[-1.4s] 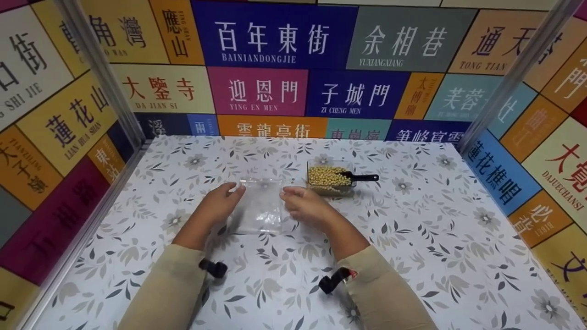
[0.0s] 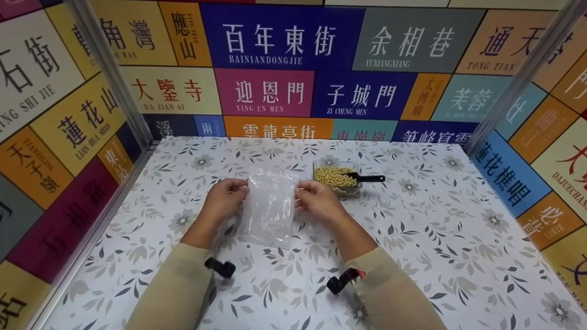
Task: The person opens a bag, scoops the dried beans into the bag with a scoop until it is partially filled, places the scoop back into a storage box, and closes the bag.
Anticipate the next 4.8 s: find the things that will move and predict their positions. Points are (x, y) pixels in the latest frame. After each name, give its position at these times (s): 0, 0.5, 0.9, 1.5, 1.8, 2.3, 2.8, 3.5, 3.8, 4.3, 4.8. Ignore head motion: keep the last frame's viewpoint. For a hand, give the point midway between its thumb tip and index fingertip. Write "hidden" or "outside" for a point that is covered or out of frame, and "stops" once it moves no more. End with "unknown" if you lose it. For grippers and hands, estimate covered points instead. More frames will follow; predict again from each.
clear plastic zip bag: (270, 207) (282, 194) (297, 182) (302, 180) (303, 181) (304, 190) (310, 195) (312, 198) stops
left hand: (253, 181) (264, 170) (279, 162) (287, 159) (292, 160) (309, 156) (317, 157) (319, 159) stops
right hand: (301, 184) (312, 170) (328, 161) (331, 161) (327, 160) (325, 156) (323, 158) (322, 158) (324, 158) (323, 159) (320, 162)

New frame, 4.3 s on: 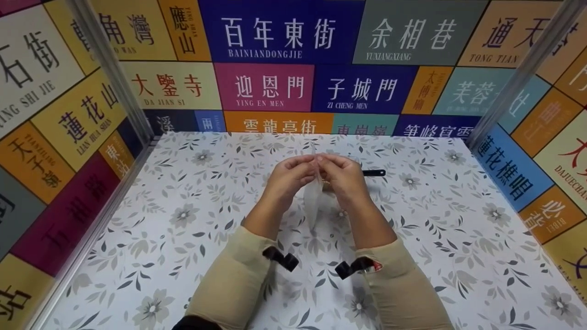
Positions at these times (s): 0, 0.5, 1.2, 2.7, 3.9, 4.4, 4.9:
clear plastic zip bag: (313, 193) (312, 194) (312, 196) (311, 193) (306, 183) stops
left hand: (321, 157) (320, 157) (317, 160) (318, 163) (298, 166) (302, 162) (320, 169)
right hand: (322, 153) (319, 156) (321, 160) (322, 164) (341, 163) (337, 162) (336, 158)

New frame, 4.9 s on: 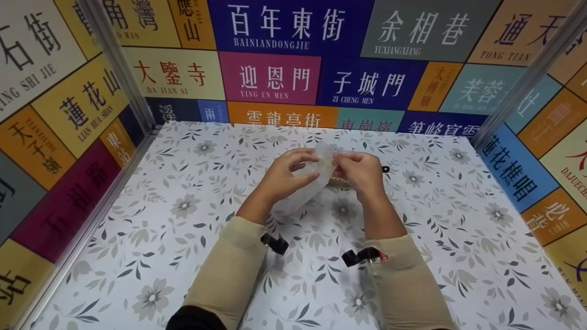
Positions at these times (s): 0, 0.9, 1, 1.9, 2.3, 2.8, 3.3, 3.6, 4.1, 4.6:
clear plastic zip bag: (308, 182) (309, 175) (309, 175) (304, 172) stops
black plastic scoop: (385, 169) (385, 169) (385, 169) (356, 165) (356, 166) (352, 167) (351, 164) (351, 159) (351, 154) (348, 143)
left hand: (324, 163) (318, 160) (317, 159) (310, 154) stops
right hand: (341, 153) (340, 151) (341, 150) (371, 158) (370, 163) (370, 162) (371, 161) (372, 158) (371, 154) (371, 144)

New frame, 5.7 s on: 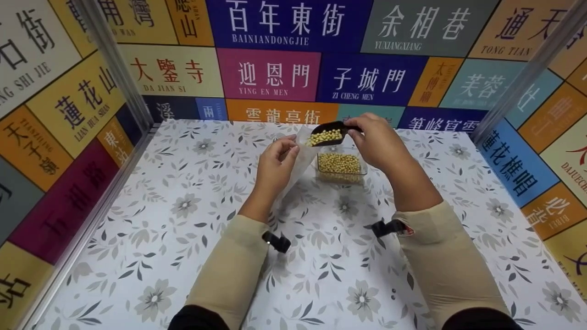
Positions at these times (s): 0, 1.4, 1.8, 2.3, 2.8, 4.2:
black plastic scoop: (330, 134) (344, 128) (361, 144) (360, 156) (353, 159) (344, 162)
right hand: (352, 125) (368, 122) (381, 138) (377, 148) (369, 152) (357, 155)

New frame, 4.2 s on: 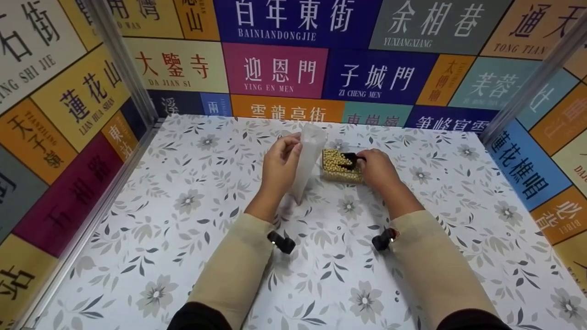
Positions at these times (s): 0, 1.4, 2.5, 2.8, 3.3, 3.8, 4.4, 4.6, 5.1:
black plastic scoop: (349, 160) (352, 156) (356, 147) (354, 142) (337, 131) (329, 130) (337, 128) (351, 132) (361, 145)
right hand: (363, 154) (375, 152) (379, 146) (378, 141) (362, 126) (353, 122) (362, 123) (376, 127) (385, 142)

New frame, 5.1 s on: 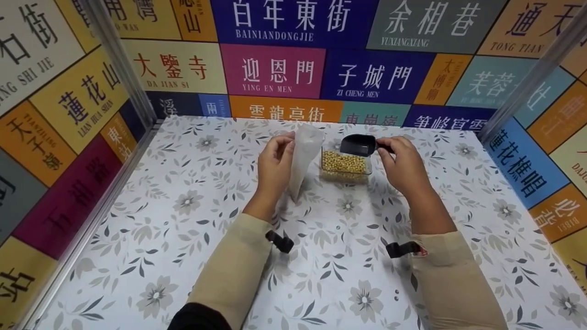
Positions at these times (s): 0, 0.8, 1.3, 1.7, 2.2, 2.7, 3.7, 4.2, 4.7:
black plastic scoop: (360, 145) (363, 161) (362, 164) (358, 167) (355, 167) (351, 166) (349, 167) (351, 159) (354, 146)
right hand: (383, 142) (385, 154) (382, 156) (377, 159) (372, 161) (368, 162) (365, 162) (372, 156) (379, 144)

